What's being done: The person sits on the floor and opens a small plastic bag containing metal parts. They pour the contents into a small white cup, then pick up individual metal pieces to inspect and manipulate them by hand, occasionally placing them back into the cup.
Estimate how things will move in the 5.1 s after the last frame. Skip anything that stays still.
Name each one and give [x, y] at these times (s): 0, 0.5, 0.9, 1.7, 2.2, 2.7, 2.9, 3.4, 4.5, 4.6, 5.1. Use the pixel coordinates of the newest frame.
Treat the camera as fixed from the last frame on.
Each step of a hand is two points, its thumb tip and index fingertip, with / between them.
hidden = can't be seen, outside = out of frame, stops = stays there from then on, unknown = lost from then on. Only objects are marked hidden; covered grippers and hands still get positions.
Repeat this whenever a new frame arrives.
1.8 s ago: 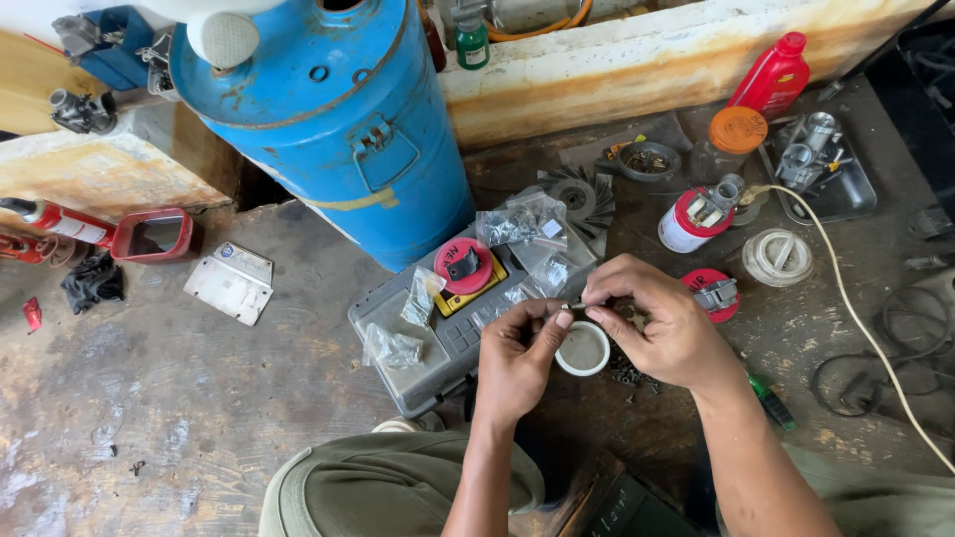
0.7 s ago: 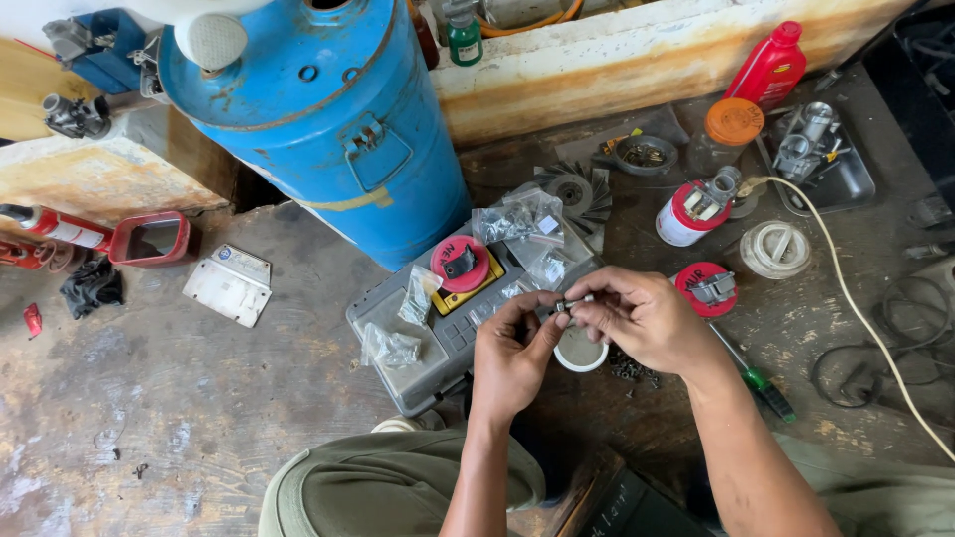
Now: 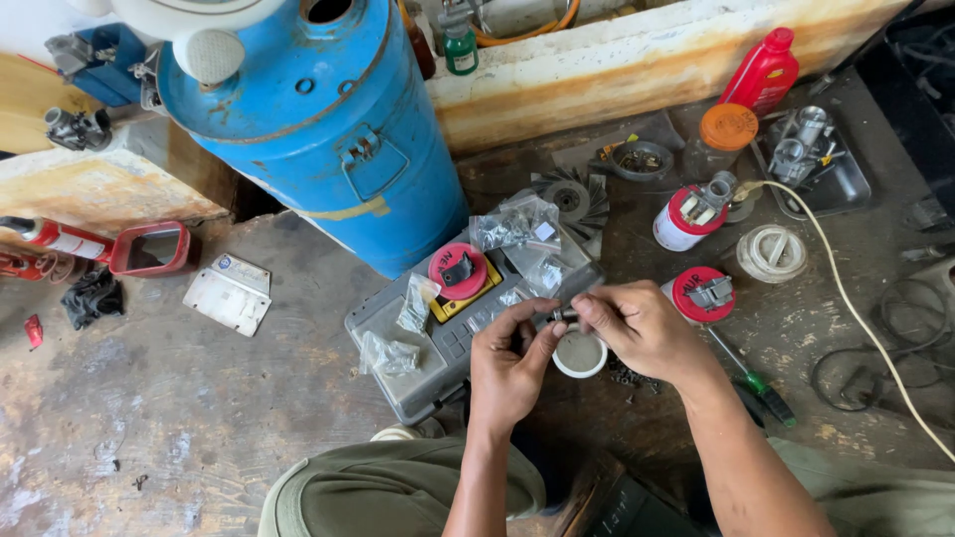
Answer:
metal bolt: [569, 315] [570, 317] [565, 316] [547, 312] [550, 310] [557, 301] [586, 285] [565, 298] [552, 304] stops
left hand: [561, 327]/[556, 307] [566, 330]/[559, 311] [560, 328]/[555, 308] [547, 321]/[543, 304] [550, 321]/[546, 304] [538, 315]/[540, 299] [460, 295]/[521, 276] [464, 295]/[536, 281] [549, 311]/[550, 297] stops
right hand: [579, 299]/[590, 340] [584, 293]/[599, 345] [584, 293]/[606, 353] [571, 304]/[568, 331] [570, 307]/[565, 330] [574, 308]/[561, 306] [597, 291]/[580, 285] [571, 304]/[563, 290] [567, 302]/[562, 311] [571, 306]/[564, 312] [571, 316]/[561, 310]

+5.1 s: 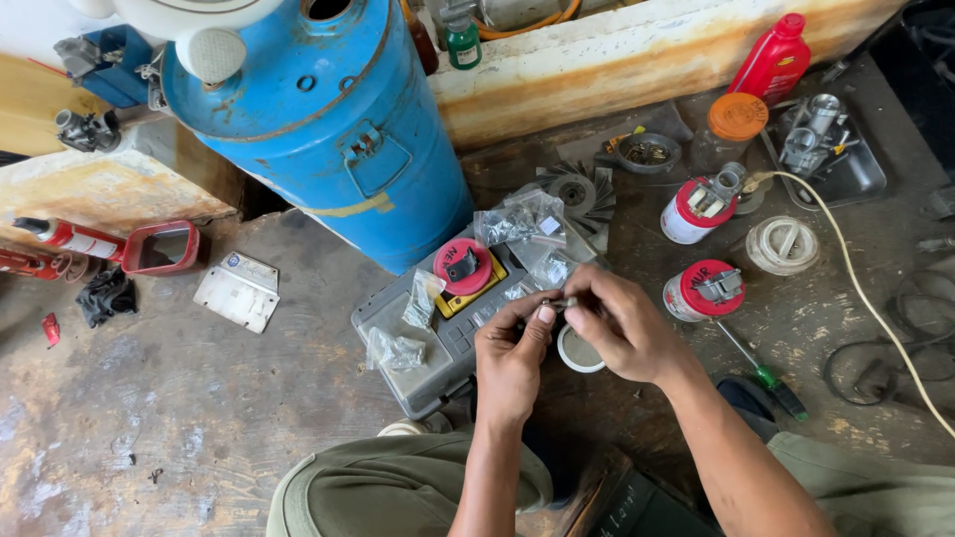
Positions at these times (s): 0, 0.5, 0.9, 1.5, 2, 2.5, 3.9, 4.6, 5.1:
left hand: [551, 308]/[557, 296] [550, 309]/[558, 296] [552, 309]/[558, 294] [568, 313]/[560, 300] [565, 314]/[558, 297] [565, 318]/[559, 299] [533, 308]/[554, 343] [552, 318]/[565, 349] [548, 316]/[564, 348]
right hand: [575, 313]/[565, 306] [573, 305]/[570, 319] [577, 308]/[568, 304] [588, 291]/[580, 319] [584, 304]/[565, 307] [578, 306]/[573, 320] [555, 316]/[556, 310] [573, 304]/[563, 321] [569, 304]/[562, 325]

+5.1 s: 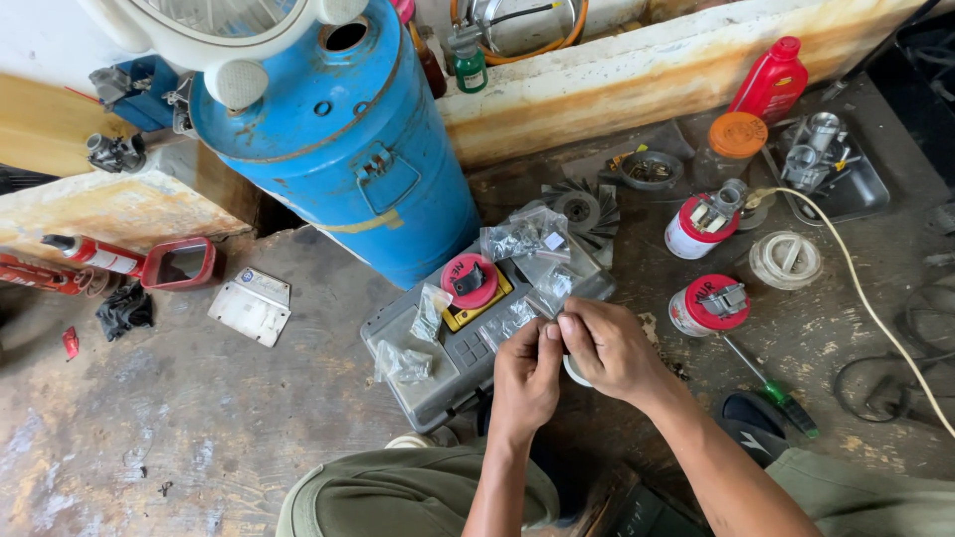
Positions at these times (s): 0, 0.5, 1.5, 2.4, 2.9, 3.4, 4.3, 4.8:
metal bolt: hidden hidden hidden [562, 327] [554, 322] [548, 319] [556, 314] [555, 308]
left hand: [548, 328]/[564, 359] [541, 317]/[554, 358] [544, 322]/[553, 332] [567, 339]/[561, 328] [535, 324]/[554, 349] [531, 320]/[545, 346] [538, 316]/[550, 328] [549, 318]/[546, 303]
right hand: [568, 316]/[561, 337] [550, 337]/[552, 330] [565, 313]/[567, 324] [582, 313]/[568, 331] [559, 325]/[552, 327] [558, 326]/[543, 314] [561, 324]/[550, 314] [563, 320]/[549, 301]

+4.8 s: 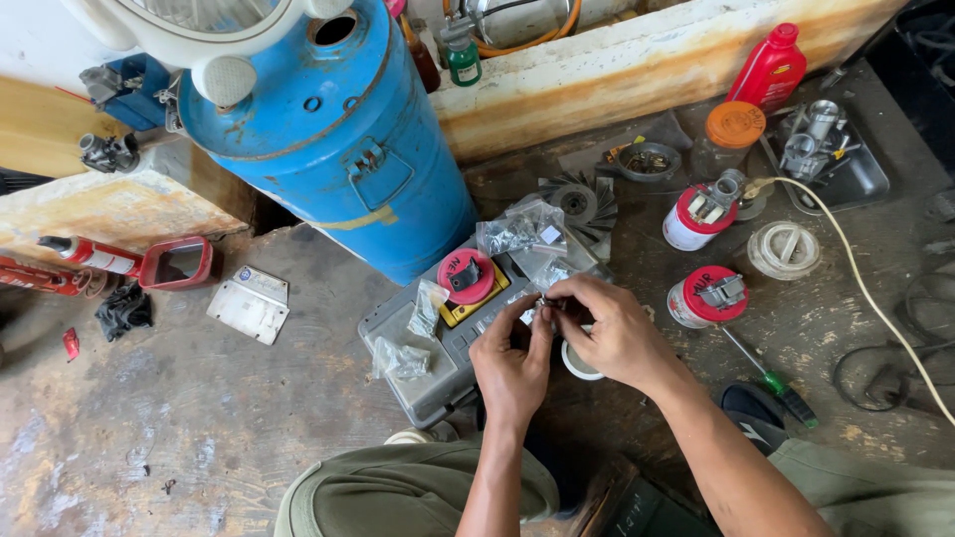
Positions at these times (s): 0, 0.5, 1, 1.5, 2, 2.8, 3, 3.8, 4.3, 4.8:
right hand: [559, 315]/[544, 296] [564, 312]/[548, 305] [556, 318]/[551, 295] [564, 315]/[550, 315] [564, 310]/[554, 328] [562, 317]/[550, 334] [567, 306]/[558, 339] [558, 312]/[548, 324] stops

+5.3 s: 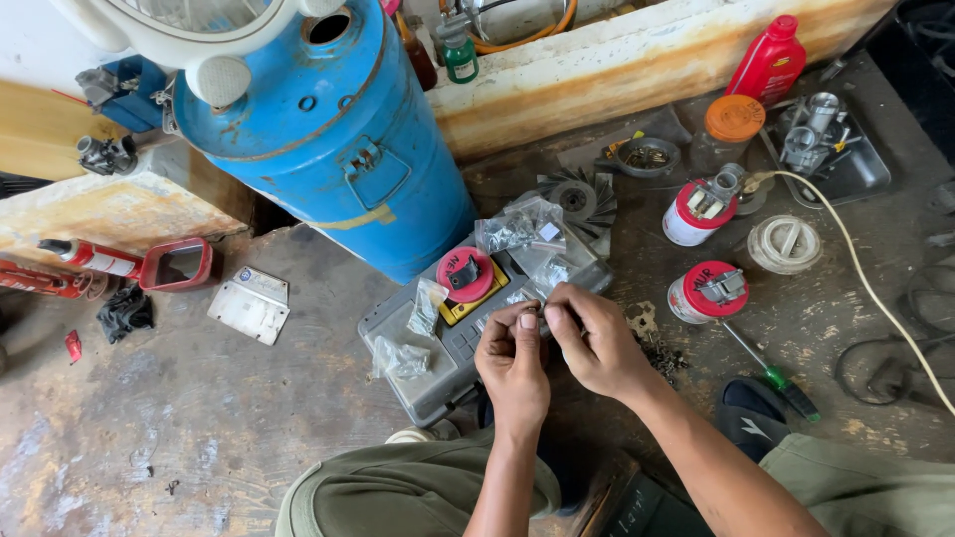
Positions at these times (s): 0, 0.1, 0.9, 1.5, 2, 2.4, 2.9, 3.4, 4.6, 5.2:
metal bolt: [540, 309] [538, 309] [536, 309] [539, 309] [544, 308] [542, 306] [544, 309] [546, 312] [558, 314] [563, 314]
left hand: [529, 317]/[537, 307] [527, 315]/[536, 306] [525, 315]/[534, 304] [530, 310]/[542, 304] [534, 314]/[546, 308] [534, 311]/[550, 309] [549, 317]/[551, 306] [545, 316]/[548, 313] [554, 329]/[552, 307] [557, 329]/[552, 309]
right hand: [553, 309]/[547, 326] [547, 313]/[543, 315] [548, 312]/[543, 319] [550, 311]/[545, 316] [555, 308]/[550, 319] [557, 307]/[551, 316] [564, 295]/[558, 313] [558, 302]/[556, 317] [578, 316]/[563, 306] [582, 329]/[563, 299]

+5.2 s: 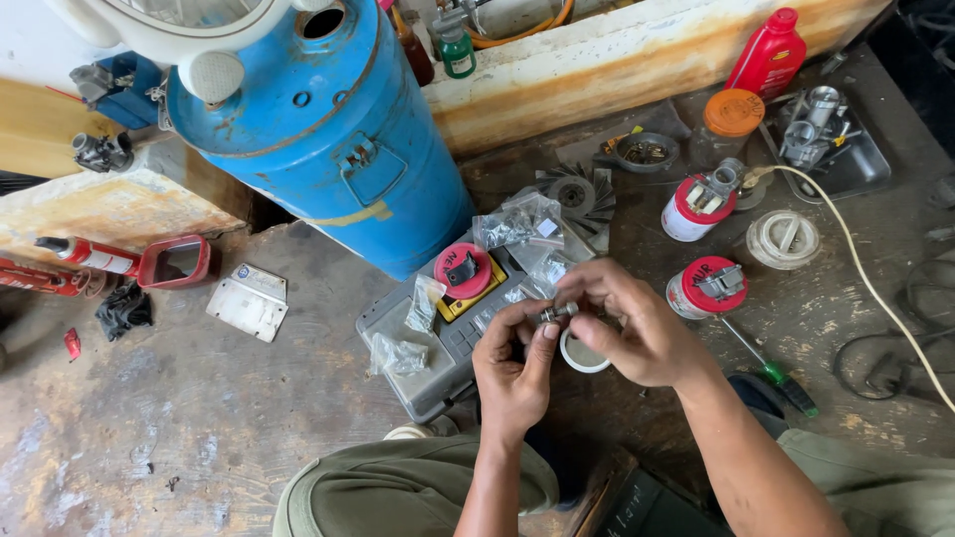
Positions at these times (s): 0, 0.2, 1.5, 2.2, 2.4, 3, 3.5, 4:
right hand: [580, 326]/[561, 296] [578, 326]/[559, 299] [565, 308]/[551, 286] [568, 315]/[551, 298] [575, 312]/[552, 305] [571, 317]/[543, 306] [564, 321]/[552, 308] [558, 320]/[553, 305]

